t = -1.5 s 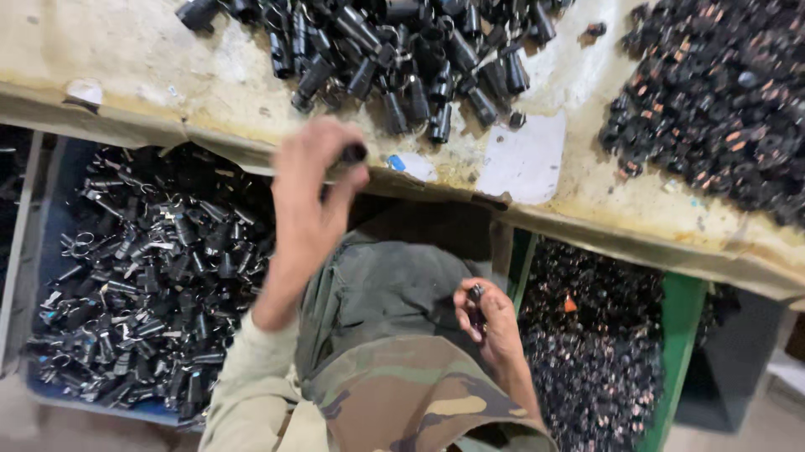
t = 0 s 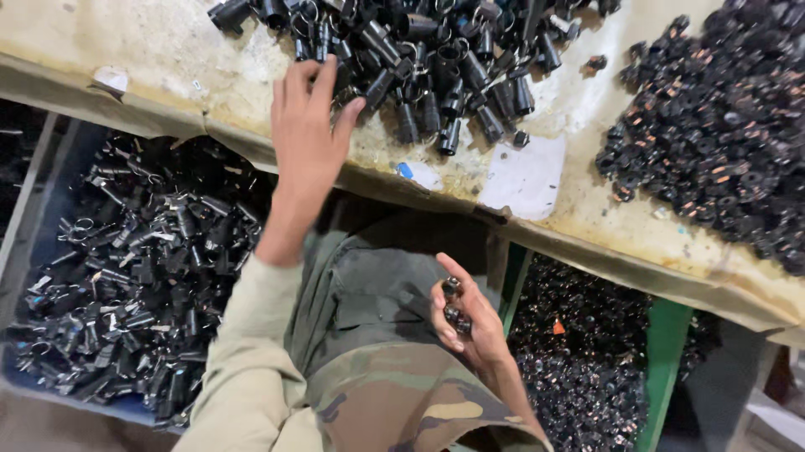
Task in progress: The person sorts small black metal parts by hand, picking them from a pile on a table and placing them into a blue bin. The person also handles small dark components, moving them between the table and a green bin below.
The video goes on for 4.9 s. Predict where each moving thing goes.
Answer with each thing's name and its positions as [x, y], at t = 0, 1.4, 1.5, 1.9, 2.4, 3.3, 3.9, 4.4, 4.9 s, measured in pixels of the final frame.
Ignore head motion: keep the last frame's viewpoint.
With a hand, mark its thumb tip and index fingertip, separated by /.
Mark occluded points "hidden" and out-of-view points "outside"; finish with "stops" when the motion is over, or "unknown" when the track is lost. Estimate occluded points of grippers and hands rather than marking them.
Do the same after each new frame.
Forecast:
black lock barrel: [320, 88] [330, 237] [209, 202] hidden hidden hidden hidden hidden hidden
black lock barrel: [379, 88] [379, 88] [379, 88] [380, 85] [432, 241] [407, 279] [415, 282] [407, 298] [401, 289]
handful of small black contact caps: [454, 305] [446, 289] [454, 316] [447, 304] [439, 311] [475, 309] [464, 303] hidden hidden
left hand: [353, 102]/[330, 62] [340, 241]/[332, 222] [288, 229]/[275, 215] [389, 102]/[371, 75] [427, 258]/[450, 216] [416, 299]/[422, 254] [424, 300]/[434, 258] [402, 319]/[418, 277] [396, 309]/[408, 272]
right hand: [475, 294]/[446, 267] [452, 294]/[443, 277] [455, 315]/[445, 299] [454, 298]/[444, 287] [439, 319]/[439, 300] [478, 290]/[466, 285] [466, 305]/[460, 289] [690, 234]/[786, 251] [546, 266]/[568, 264]

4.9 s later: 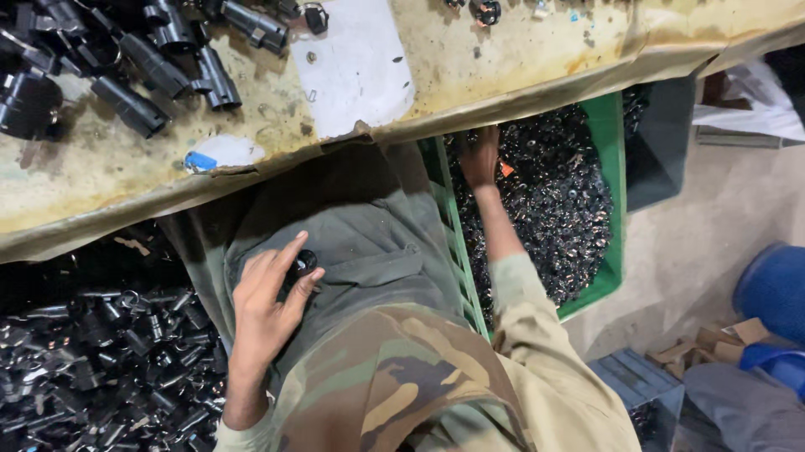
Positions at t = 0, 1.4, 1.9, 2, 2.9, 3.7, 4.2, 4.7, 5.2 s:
black lock barrel: [303, 262] [300, 261] [355, 269] [360, 258] [328, 252] hidden hidden hidden hidden
black lock barrel: [28, 104] [28, 104] [28, 104] [28, 104] [28, 104] [26, 99] [330, 250] [332, 243] [334, 255]
handful of small black contact caps: hidden [484, 149] [453, 206] [431, 218] [370, 228] [408, 224] [387, 229] [381, 227] [377, 244]
left hand: [319, 275]/[303, 237] [318, 272]/[299, 235] [368, 285]/[367, 237] [375, 281]/[371, 231] [333, 269]/[313, 228] [56, 107]/outside [348, 268]/[331, 217] [334, 266]/[305, 219] [338, 272]/[320, 225]
right hand: [455, 115]/[476, 99] [490, 120]/[488, 107] [435, 216]/[447, 201] [413, 235]/[429, 213] [352, 227]/[343, 221] [408, 217]/[391, 198] [370, 244]/[374, 213] [351, 247]/[351, 226] [351, 248]/[349, 238]

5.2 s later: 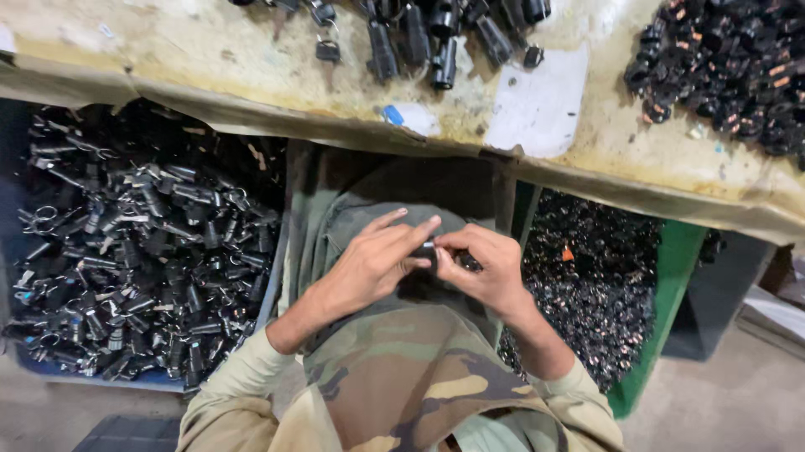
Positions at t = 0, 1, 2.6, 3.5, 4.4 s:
handful of small black contact caps: [464, 260] [467, 261] [468, 243] [469, 244] hidden
left hand: [422, 266]/[438, 219] [398, 62]/[371, 15] unknown
right hand: [439, 252]/[443, 243] [451, 258]/[443, 245] [470, 241]/[459, 221] [446, 244]/[453, 233] [446, 256]/[435, 244]

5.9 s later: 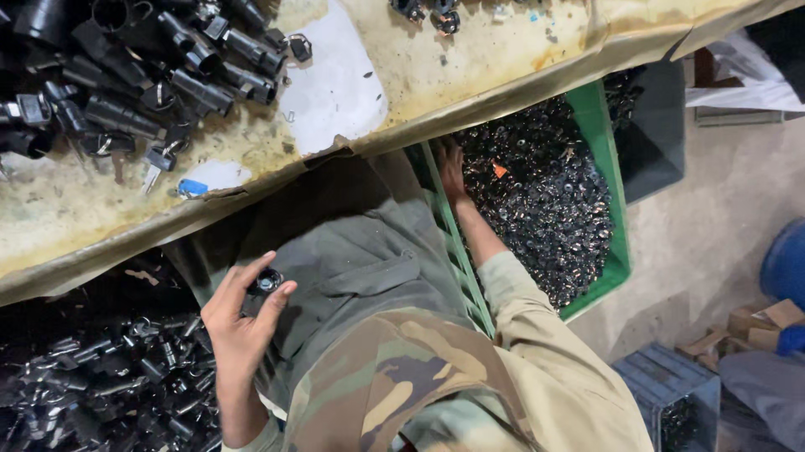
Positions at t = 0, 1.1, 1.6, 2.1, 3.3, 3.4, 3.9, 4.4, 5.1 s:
black lock barrel: [267, 281] [282, 279] [295, 269] [298, 270] [300, 270] stops
left hand: [293, 285]/[270, 256] [308, 283]/[284, 251] [317, 276]/[296, 243] [321, 278]/[302, 245] stops
right hand: [422, 146]/[432, 114] [499, 112]/[487, 112] [486, 140]/[484, 130] [550, 113]/[545, 103] [444, 123]/[461, 112] [443, 119]/[467, 106] [460, 140]/[457, 148] [451, 154]/[443, 151] [444, 141]/[436, 137]

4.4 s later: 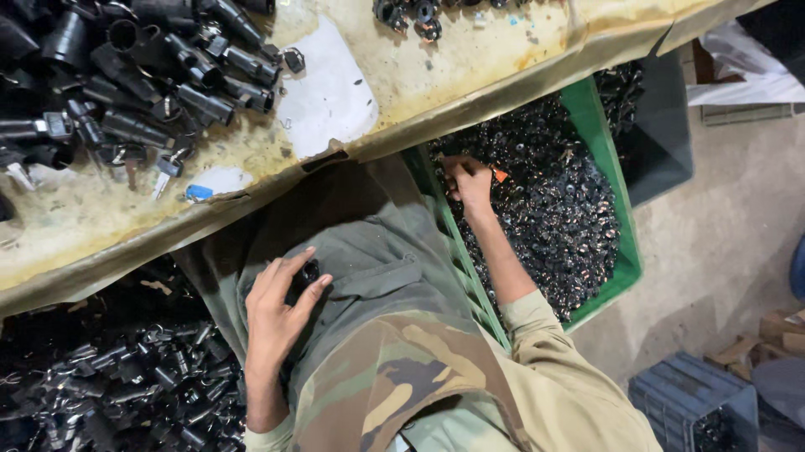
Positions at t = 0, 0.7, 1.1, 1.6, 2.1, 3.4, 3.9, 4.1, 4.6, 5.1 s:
black lock barrel: [306, 271] [307, 271] [305, 277] [304, 279] [292, 281] [307, 284] [322, 272] [327, 267] hidden hidden
handful of small black contact caps: hidden hidden hidden hidden hidden [418, 198] [370, 243] [364, 245] [384, 224] [374, 230]
left hand: [327, 281]/[310, 251] [328, 282]/[310, 251] [328, 283]/[308, 256] [326, 283]/[305, 255] [316, 280]/[294, 256] [339, 292]/[319, 251] [334, 285]/[305, 239] [334, 287]/[298, 244] [122, 351]/[76, 363] [4, 174]/outside
right hand: [451, 162]/[443, 159] [443, 149]/[435, 146] [408, 98]/[416, 81] [375, 136]/[384, 109] [344, 137]/[355, 134] [411, 197]/[407, 186] [345, 269]/[335, 257] [350, 250]/[344, 242] [362, 198]/[344, 193] [378, 196]/[353, 220]

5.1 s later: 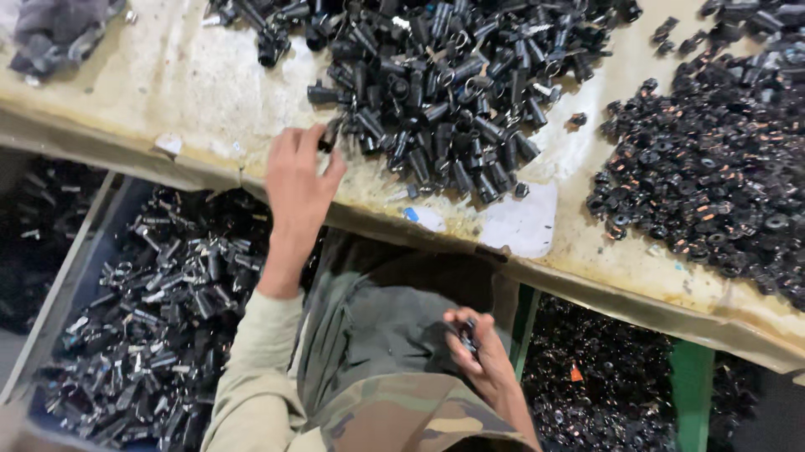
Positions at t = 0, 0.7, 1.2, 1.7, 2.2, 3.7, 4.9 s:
black lock barrel: [330, 136] [431, 305] [419, 326] hidden hidden hidden hidden
black lock barrel: hidden [360, 145] [360, 145] [360, 145] [351, 150] [428, 349] hidden
black lock barrel: hidden hidden hidden hidden hidden [362, 142] [369, 198]
handful of small black contact caps: [468, 336] [476, 338] [457, 340] [477, 346] [475, 347] [471, 352] [459, 355]
left hand: [334, 149]/[320, 127] [435, 328]/[452, 287] [417, 344]/[426, 296] [271, 273]/[259, 259] [367, 148]/[344, 125] [428, 363]/[440, 317] [383, 212]/[361, 189]
right hand: [491, 316]/[458, 317] [455, 332]/[460, 338] [441, 326]/[445, 317] [470, 322]/[462, 318] [458, 359]/[458, 338] [438, 355]/[442, 352] [471, 353]/[458, 347]

